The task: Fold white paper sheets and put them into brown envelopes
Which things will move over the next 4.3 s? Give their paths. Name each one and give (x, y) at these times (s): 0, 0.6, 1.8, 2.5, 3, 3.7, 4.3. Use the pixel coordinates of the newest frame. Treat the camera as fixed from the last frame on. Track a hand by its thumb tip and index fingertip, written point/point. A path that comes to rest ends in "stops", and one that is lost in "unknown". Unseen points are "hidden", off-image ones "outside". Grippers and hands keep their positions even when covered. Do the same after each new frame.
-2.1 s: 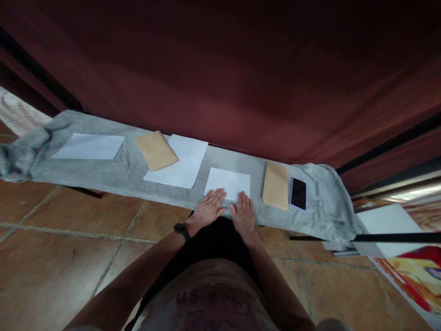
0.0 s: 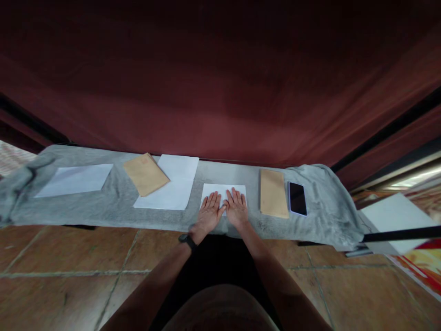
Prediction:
left hand: (223, 209)/(221, 195) (222, 196)/(219, 184) (219, 199)/(217, 187) (217, 204)/(215, 192) (212, 209)/(207, 197) (232, 204)/(230, 192) (241, 199)/(243, 190)
right hand: (226, 202)/(227, 192) (229, 200)/(235, 190) (234, 196)/(239, 188) (227, 211)/(230, 199) (235, 216)/(242, 204) stops

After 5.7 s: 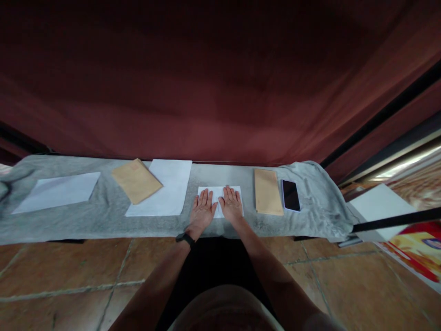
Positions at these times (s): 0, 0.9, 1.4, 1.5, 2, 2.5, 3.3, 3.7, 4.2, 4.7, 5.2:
folded white paper sheet: (219, 201) (219, 201) (219, 201) (220, 203) (218, 203) (224, 198) (215, 201) (222, 213) (222, 205) stops
left hand: (214, 204)/(211, 193) (210, 209)/(205, 197) (207, 215)/(201, 203) (207, 215)/(201, 203) (206, 213)/(201, 201) (209, 216)/(204, 201) (207, 210)/(207, 204) (200, 214)/(203, 210) (205, 219)/(208, 215) (209, 212)/(204, 199) (207, 213)/(204, 199)
right hand: (221, 199)/(224, 189) (234, 203)/(240, 193) (240, 206)/(243, 202) (241, 206)/(243, 203) (239, 205)/(239, 206) (238, 203)/(237, 203) (243, 214)/(240, 198) (241, 225)/(230, 215) (239, 218)/(234, 216) (238, 212)/(239, 203) (238, 212)/(239, 203)

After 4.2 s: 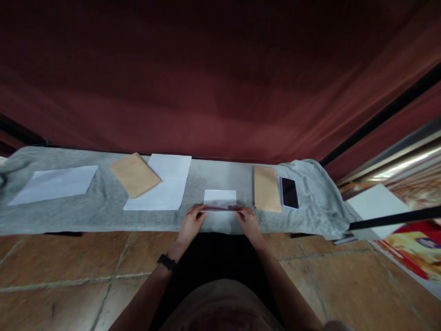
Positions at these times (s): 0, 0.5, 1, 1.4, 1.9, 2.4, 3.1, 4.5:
left hand: (204, 215)/(207, 210) (207, 208)/(203, 194) (206, 208)/(203, 195) (222, 209)/(222, 198) (218, 212)/(211, 199) (228, 208)/(225, 195) (215, 208)/(216, 194) (220, 220)/(217, 206)
right hand: (237, 215)/(233, 212) (237, 209)/(237, 200) (236, 208)/(238, 199) (223, 213)/(221, 201) (230, 212)/(232, 200) (233, 212)/(234, 201) (216, 202)/(217, 194) (230, 205)/(234, 194)

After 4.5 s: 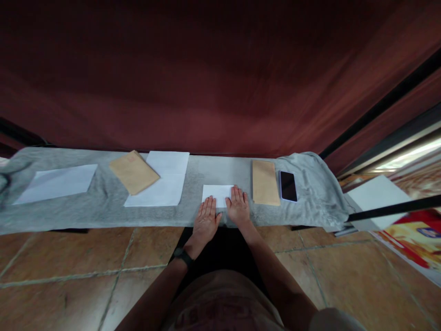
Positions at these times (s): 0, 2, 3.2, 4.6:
folded white paper sheet: (218, 196) (223, 186) (215, 196) (215, 196)
right hand: (228, 199)/(233, 188) (223, 195)/(217, 199) (225, 213)/(226, 200) (230, 205)/(229, 196)

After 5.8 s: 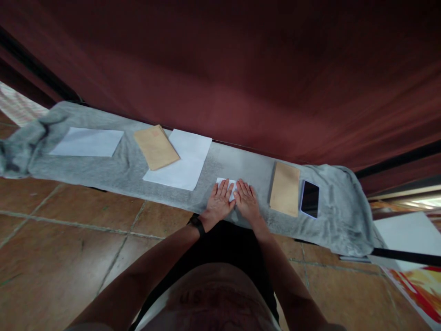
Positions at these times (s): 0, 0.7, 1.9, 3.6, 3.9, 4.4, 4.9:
brown envelope: (157, 147) (157, 147) (157, 147) (144, 158) (203, 195) (212, 201) (216, 207)
left hand: (234, 200)/(234, 185) (228, 197)/(221, 181) (228, 196)/(224, 183) (158, 176)/(154, 178) (214, 208)/(210, 204) (224, 216)/(223, 217) (222, 221)/(231, 197)
right hand: (237, 195)/(237, 184) (243, 190)/(247, 179) (239, 209)/(245, 196) (233, 206)/(235, 194) (231, 206)/(226, 201) (230, 205)/(226, 205) (238, 211)/(232, 206)

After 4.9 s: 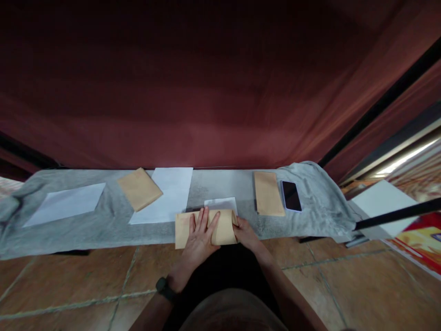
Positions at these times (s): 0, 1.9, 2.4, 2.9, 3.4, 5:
folded white paper sheet: (220, 205) (220, 205) (220, 205) (220, 205) (220, 209) (231, 213)
brown envelope: (206, 228) (220, 235) (222, 238) (206, 234) (179, 238) (180, 239)
left hand: (217, 242)/(218, 214) (213, 247)/(231, 228) (218, 252)/(232, 233) (198, 244)/(209, 222) (179, 249)/(172, 227) (180, 252)/(175, 226)

